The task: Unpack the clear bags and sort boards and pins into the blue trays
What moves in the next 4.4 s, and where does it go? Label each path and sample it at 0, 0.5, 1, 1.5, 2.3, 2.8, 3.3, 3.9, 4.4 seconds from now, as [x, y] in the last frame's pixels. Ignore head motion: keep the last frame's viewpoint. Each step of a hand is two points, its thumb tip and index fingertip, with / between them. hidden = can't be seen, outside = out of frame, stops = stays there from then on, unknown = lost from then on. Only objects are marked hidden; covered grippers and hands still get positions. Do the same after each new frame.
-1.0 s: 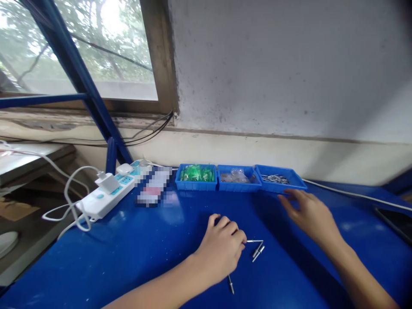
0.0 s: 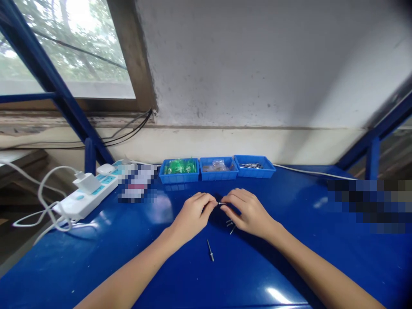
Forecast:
silver rivet pin: [210, 251] [214, 255] [214, 207] [217, 204] hidden hidden hidden hidden hidden
silver rivet pin: [230, 223] [230, 223] hidden hidden [218, 209] [221, 204] [271, 153] hidden hidden
silver rivet pin: [233, 230] [233, 230] [233, 230] [233, 230] [233, 230] [233, 230] [252, 246] [220, 206] [219, 203]
left hand: [214, 202]/[216, 209] [210, 251]/[215, 259] [210, 206]/[211, 201] [210, 202]/[212, 209] [216, 209]/[215, 215] [216, 203]/[216, 207] [252, 260]/[254, 248] [210, 203]/[213, 206] [213, 202]/[214, 199]
right hand: [224, 207]/[223, 206] [260, 174]/[264, 170] [220, 211]/[216, 210] [221, 205]/[221, 205] [223, 211]/[222, 207] [225, 203]/[225, 206] [275, 161]/[271, 162] [223, 210]/[220, 207] [226, 203]/[225, 205]

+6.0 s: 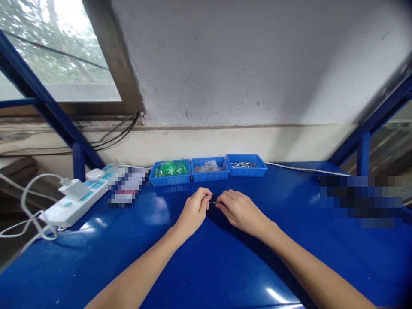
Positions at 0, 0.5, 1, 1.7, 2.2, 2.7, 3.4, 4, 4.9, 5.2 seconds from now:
blue plastic tray: [210, 169] [210, 169] [208, 171] [208, 188] [209, 180] [211, 179] [200, 182] [197, 167] [214, 167] [214, 167]
blue plastic tray: [246, 166] [246, 166] [248, 173] [253, 181] [236, 183] [236, 181] [234, 178] [236, 188] [269, 178] [271, 171]
silver rivet pin: [213, 203] [276, 154] hidden hidden hidden hidden hidden hidden hidden hidden
heap of silver rivet pins: [243, 165] [243, 165] [242, 175] [252, 182] [236, 189] [234, 193] [232, 199] [243, 216] stops
bunch of small clear bags: [208, 167] [208, 167] [206, 169] [207, 188] [218, 188] [214, 197] [209, 212] stops
left hand: [208, 197]/[211, 197] [209, 212]/[220, 206] [218, 194]/[220, 175] [202, 203]/[201, 200] [207, 199]/[218, 192] [217, 205]/[211, 181] [191, 202]/[198, 182] [191, 190]/[184, 171] [229, 188]/[232, 184] [208, 200]/[208, 190]
right hand: [218, 205]/[220, 207] [279, 157]/[280, 155] [244, 171]/[246, 177] [268, 179]/[263, 171] [245, 182]/[244, 173] [234, 188]/[235, 176] [240, 189]/[235, 178] [245, 208]/[235, 198] [288, 189]/[295, 173] [291, 160]/[291, 161]

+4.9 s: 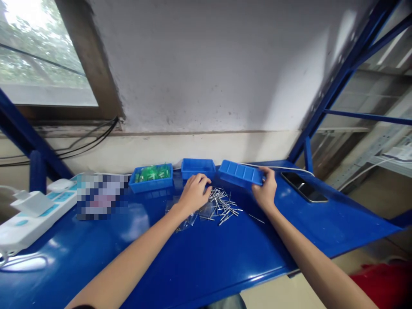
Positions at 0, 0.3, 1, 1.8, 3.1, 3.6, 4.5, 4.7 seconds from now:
blue plastic tray: [151, 178] [151, 178] [151, 178] [151, 179] [184, 193] [169, 183] [170, 182] [153, 175]
blue plastic tray: [241, 174] [245, 170] [225, 167] stops
bunch of green bags: [152, 173] [152, 173] [152, 173] [152, 176] [197, 187] [208, 186] [200, 225] [199, 225]
left hand: [209, 186]/[212, 182] [191, 198]/[190, 190] [184, 180]/[188, 174] [148, 188]/[130, 173] [182, 209]/[186, 205] [162, 201]/[166, 188] [166, 198]/[159, 190] [150, 191]/[135, 181]
right hand: [257, 182]/[260, 168] [258, 159]/[259, 161] [235, 162]/[238, 163] [199, 175]/[200, 165] [188, 195]/[195, 185] [203, 187]/[207, 182] [201, 199]/[184, 192] [203, 197]/[188, 194]

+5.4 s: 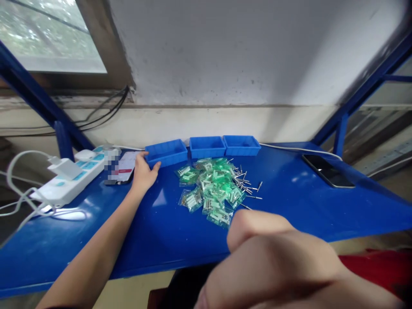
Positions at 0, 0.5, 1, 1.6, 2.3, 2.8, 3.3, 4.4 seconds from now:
bunch of green bags: [212, 189] [212, 189] [212, 189] [209, 193] [207, 202] [204, 198] stops
left hand: [158, 163]/[147, 153] [160, 163]/[151, 152] [175, 158]/[174, 150] [196, 176]/[196, 163] [188, 171]/[188, 161] [184, 168]/[187, 163] [187, 165]/[196, 174] [176, 152]/[172, 141]

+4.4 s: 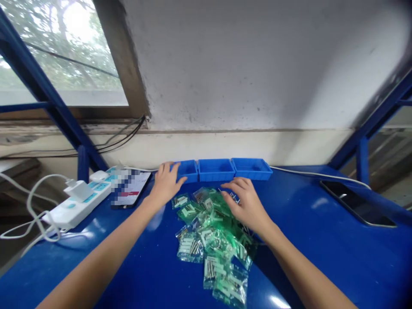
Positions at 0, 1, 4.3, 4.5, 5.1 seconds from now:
left hand: [185, 175]/[181, 163] [189, 177]/[194, 175] unknown
right hand: [227, 192]/[223, 188] [237, 168]/[235, 162] [230, 167]/[233, 162] stops

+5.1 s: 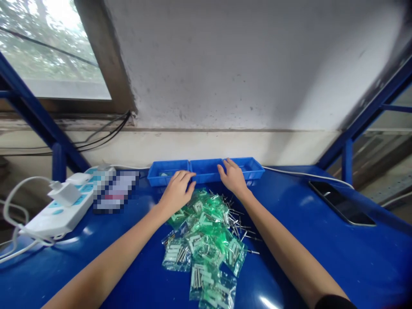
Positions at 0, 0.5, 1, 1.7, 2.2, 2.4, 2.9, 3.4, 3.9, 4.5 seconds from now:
small green hardware bag: [170, 200] [170, 197] [194, 201] [194, 206] [161, 151] [172, 175] stops
small green hardware bag: [178, 219] [178, 219] [178, 219] [178, 219] [178, 219] [178, 219] [173, 207] [197, 200] [192, 204] [181, 199]
left hand: [193, 183]/[195, 176] [175, 197]/[172, 197] [191, 216]/[194, 215] [191, 218]/[196, 210] [163, 162]/[158, 157] [175, 189]/[169, 179] [176, 207]/[170, 205] [191, 219]/[195, 213] [182, 214]/[188, 209] [174, 193]/[175, 192]
right hand: [220, 166]/[223, 161] [208, 193]/[205, 190] [203, 203]/[202, 199] [204, 202]/[198, 205] [204, 209]/[194, 199] [205, 206]/[198, 201] [199, 211]/[194, 208] [206, 201]/[204, 203] [199, 209]/[196, 215] [204, 215]/[188, 205]

